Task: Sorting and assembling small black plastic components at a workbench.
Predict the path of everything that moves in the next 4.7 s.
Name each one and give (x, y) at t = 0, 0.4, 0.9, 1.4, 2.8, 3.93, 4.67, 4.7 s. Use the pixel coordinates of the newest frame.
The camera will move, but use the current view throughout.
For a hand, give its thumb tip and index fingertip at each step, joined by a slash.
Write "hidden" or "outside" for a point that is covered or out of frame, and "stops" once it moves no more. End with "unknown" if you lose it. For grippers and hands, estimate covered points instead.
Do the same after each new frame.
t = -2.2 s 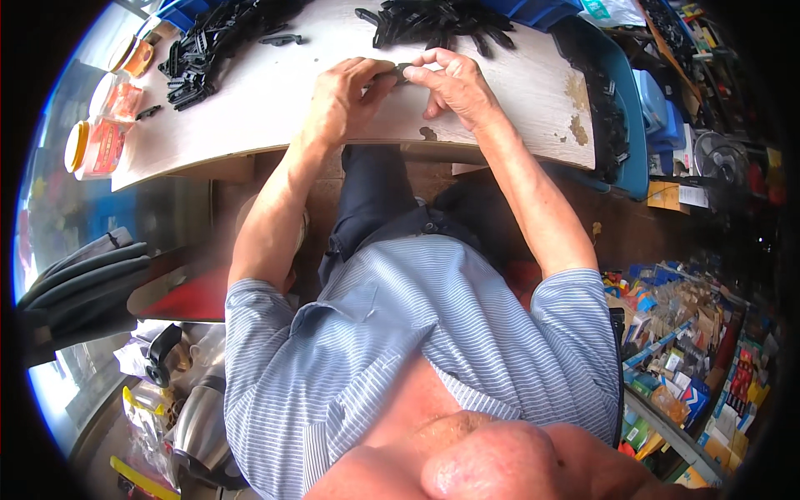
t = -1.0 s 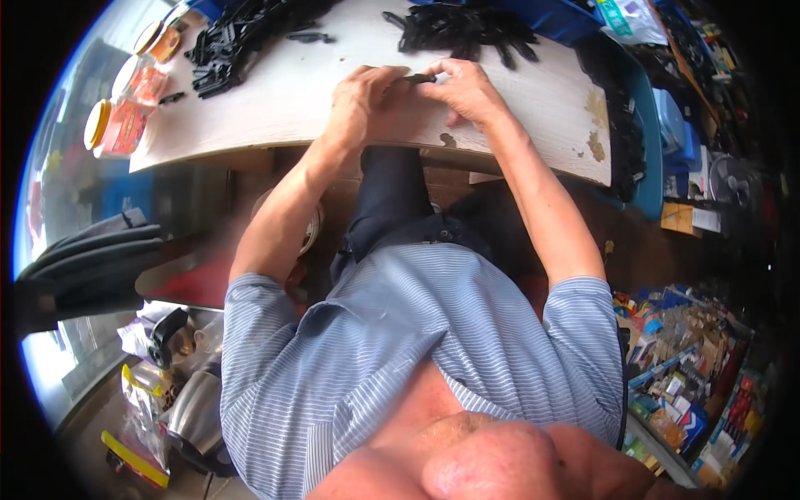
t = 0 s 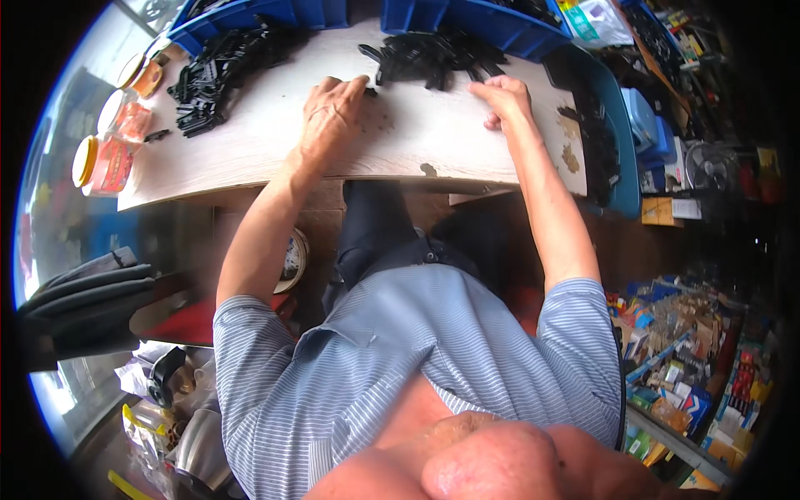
black plastic clip base: (370, 91) (378, 99) (388, 110) (399, 121) (390, 113) (573, 92) hidden hidden
black plastic clip cover: (476, 76) (473, 83) (419, 119) (400, 115) (398, 105) (573, 89) hidden hidden
black plastic clip base: hidden hidden hidden hidden hidden (316, 99) (400, 115) (401, 115)
left hand: (356, 104)/(368, 81) (362, 109)/(372, 91) (403, 125)/(414, 100) (388, 119)/(390, 108) (248, 67)/(249, 49) (311, 109)/(312, 89) (396, 125)/(398, 104) (396, 125)/(398, 104)
right hand: (470, 86)/(482, 90) (480, 90)/(484, 100) (423, 112)/(426, 125) (401, 103)/(408, 112) (398, 117)/(408, 112) (573, 93)/(577, 101) (493, 81)/(505, 76) (495, 82)/(504, 78)

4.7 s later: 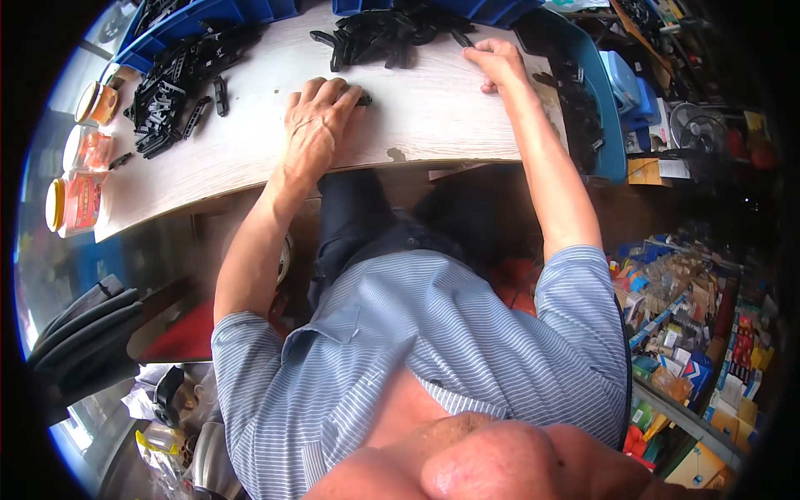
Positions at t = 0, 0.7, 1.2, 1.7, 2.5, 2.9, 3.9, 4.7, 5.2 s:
black plastic clip cover: (462, 40) (448, 49) (449, 54) (451, 59) (347, 94) (352, 103) (355, 105) hidden hidden
black plastic clip base: (196, 116) (196, 116) (196, 116) (196, 116) (196, 116) (196, 116) (196, 116) (283, 104) (358, 103)
left hand: (358, 110)/(357, 88) (357, 112)/(354, 92) (365, 114)/(359, 104) (366, 111)/(359, 97) (336, 105)/(337, 87) (337, 116)/(346, 98) (313, 114)/(303, 95) (277, 114)/(272, 101) (349, 108)/(343, 89)
right hand: (462, 52)/(473, 48) (454, 62)/(467, 65) (449, 55)/(457, 54) (468, 51)/(471, 72) (357, 82)/(361, 97) (358, 97)/(368, 101) (369, 90)/(381, 102) (501, 64)/(507, 60) (430, 62)/(439, 52)

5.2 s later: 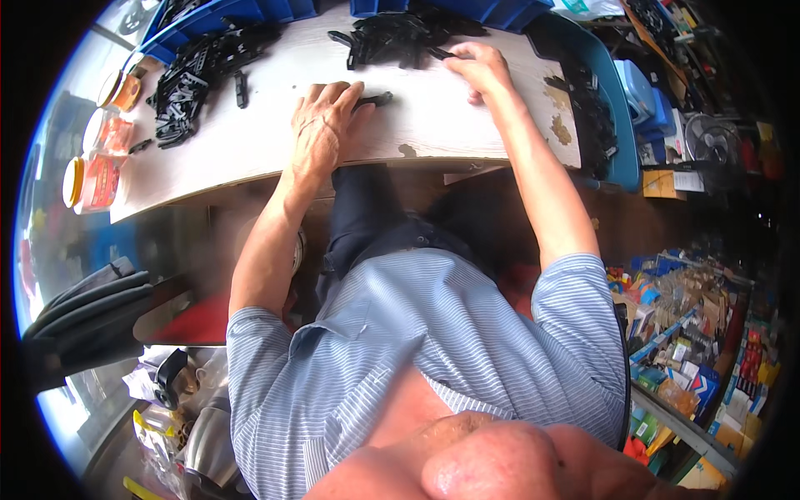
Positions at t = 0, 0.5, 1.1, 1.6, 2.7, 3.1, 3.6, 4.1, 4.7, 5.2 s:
black plastic clip cover: (442, 54) (386, 80) (385, 98) (365, 95) hidden hidden hidden hidden hidden hidden
black plastic clip base: (241, 87) (241, 87) (241, 87) hidden (388, 105) (380, 106) (382, 106) (384, 107) (379, 111) (374, 96)
black plastic clip cover: hidden hidden hidden hidden (477, 36) (482, 49) (391, 74) (386, 102) (382, 105) (380, 91)
left hand: (365, 105)/(360, 86) (374, 87)/(374, 72) (367, 117)/(376, 100) (269, 83)/(251, 68) (376, 120)/(382, 99) (366, 109)/(365, 90) (384, 90)/(391, 84) (370, 112)/(370, 97) (368, 127)/(374, 100) (238, 66)/(237, 49)
right hand: (446, 63)/(455, 54) (393, 88)/(390, 80) (386, 96)/(396, 96) (372, 107)/(380, 94) (470, 41)/(485, 31) (477, 50)/(485, 52) (398, 88)/(391, 87) (388, 90)/(398, 95) (386, 100)/(394, 94) (385, 103)/(393, 99)

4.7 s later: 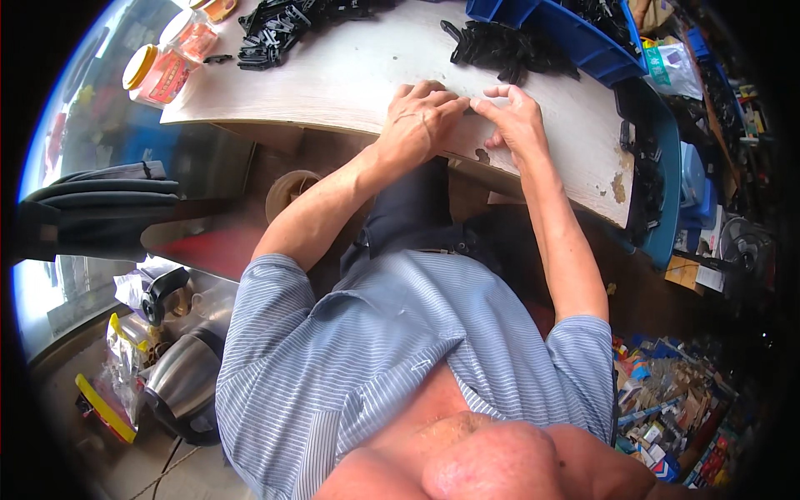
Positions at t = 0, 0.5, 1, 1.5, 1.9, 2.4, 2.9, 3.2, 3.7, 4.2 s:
black plastic clip base: (469, 110) (468, 96) (603, 122) hidden hidden hidden hidden hidden hidden hidden
black plastic clip cover: (471, 106) (472, 93) (603, 119) hidden hidden hidden hidden hidden hidden hidden
black plastic clip base: hidden hidden (410, 67) (467, 93) stops
black plastic clip cover: hidden hidden hidden hidden hidden (560, 100) (557, 123) (523, 90) (487, 109) (490, 114)
left hand: (451, 121)/(466, 99) (343, 20)/(347, 3) (390, 72)/(405, 61) (449, 100)/(459, 87) (449, 97)/(454, 81) (450, 84)/(450, 70) (522, 104)/(515, 99) (523, 101)/(519, 104) (480, 102)/(484, 100) (487, 120)/(488, 106)
right hand: (476, 103)/(484, 100) (474, 105)/(481, 105) (602, 119)/(603, 126) (583, 93)/(596, 91) (565, 81)/(575, 81) (569, 104)/(570, 112) (559, 104)/(558, 115) (531, 106)/(522, 111) (497, 99)/(491, 109) (495, 101)/(492, 110)

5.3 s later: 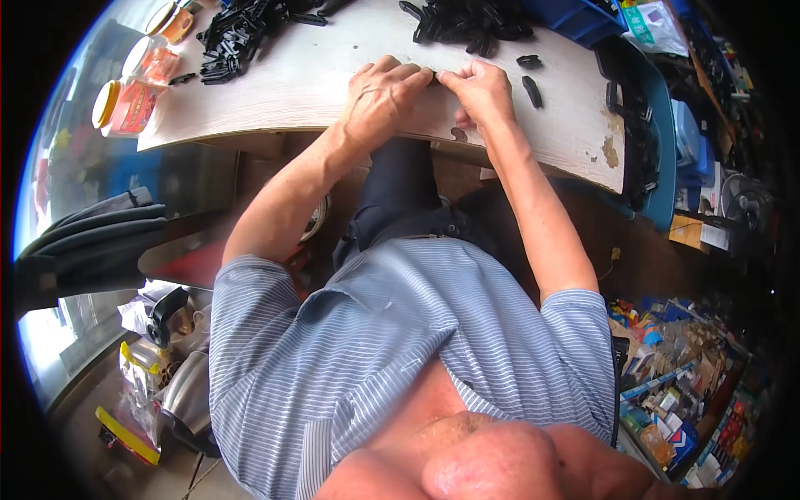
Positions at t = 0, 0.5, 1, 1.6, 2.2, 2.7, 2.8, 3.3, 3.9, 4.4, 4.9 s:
black plastic clip base: (432, 80) (491, 79) hidden hidden hidden hidden hidden hidden hidden hidden hidden
black plastic clip cover: (435, 75) (493, 74) hidden hidden hidden hidden hidden hidden hidden hidden hidden
black plastic clip cover: (532, 91) (532, 91) (532, 91) (536, 86) (444, 66) (435, 68) (439, 70) (430, 71) (425, 73) (423, 74) (544, 61)
black plastic clip base: hidden (373, 23) (384, 21) (394, 29) (416, 57) (435, 83) (438, 83) (428, 86) (425, 80) (425, 80) (541, 64)
left hand: (412, 87)/(427, 74) (377, 17)/outside (366, 42)/(375, 26) (373, 51)/(392, 29) (444, 72)/(440, 68) (420, 72)/(426, 60) (424, 76)/(432, 67) (415, 74)/(424, 60) (409, 83)/(418, 70) (407, 82)/(415, 66) (330, 27)/(311, 16)
right hand: (439, 73)/(454, 84) (514, 69)/(509, 80) (590, 98)/(592, 104) (532, 92)/(537, 100) (448, 83)/(450, 80) (442, 61)/(450, 75) (441, 64)/(448, 76) (433, 64)/(448, 79) (430, 70)/(446, 79) (434, 64)/(447, 76) (561, 68)/(552, 77)

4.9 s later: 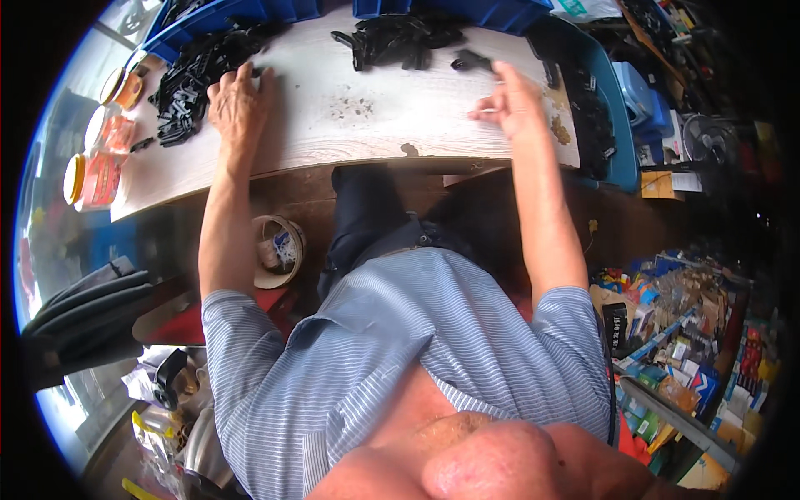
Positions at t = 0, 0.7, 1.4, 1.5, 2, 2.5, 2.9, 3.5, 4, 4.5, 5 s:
black plastic clip base: (256, 74) (323, 78) (350, 92) (350, 92) (350, 92) (357, 95) (353, 94) (350, 95) (365, 93) (377, 94) (552, 71)
black plastic clip cover: hidden hidden (446, 60) (438, 67) (319, 70) (360, 88) (355, 88) (354, 89) (367, 86) (376, 89) (552, 68)
left hand: (272, 70)/(252, 62) (306, 89)/(300, 78) (336, 95)/(329, 78) (353, 96)/(343, 80) (333, 79)/(324, 67) (349, 99)/(351, 81) (346, 97)/(348, 82) (342, 103)/(346, 88) (271, 47)/(267, 27) (274, 86)/(280, 62) (329, 115)/(337, 103)
right hand: (495, 63)/(490, 74) (461, 76)/(469, 60) (449, 71)/(458, 68) (437, 75)/(443, 73) (378, 84)/(384, 86) (361, 81)/(376, 92) (357, 82)/(377, 92) (358, 80)/(376, 93) (375, 70)/(381, 89) (387, 76)/(389, 87) (564, 67)/(555, 76)

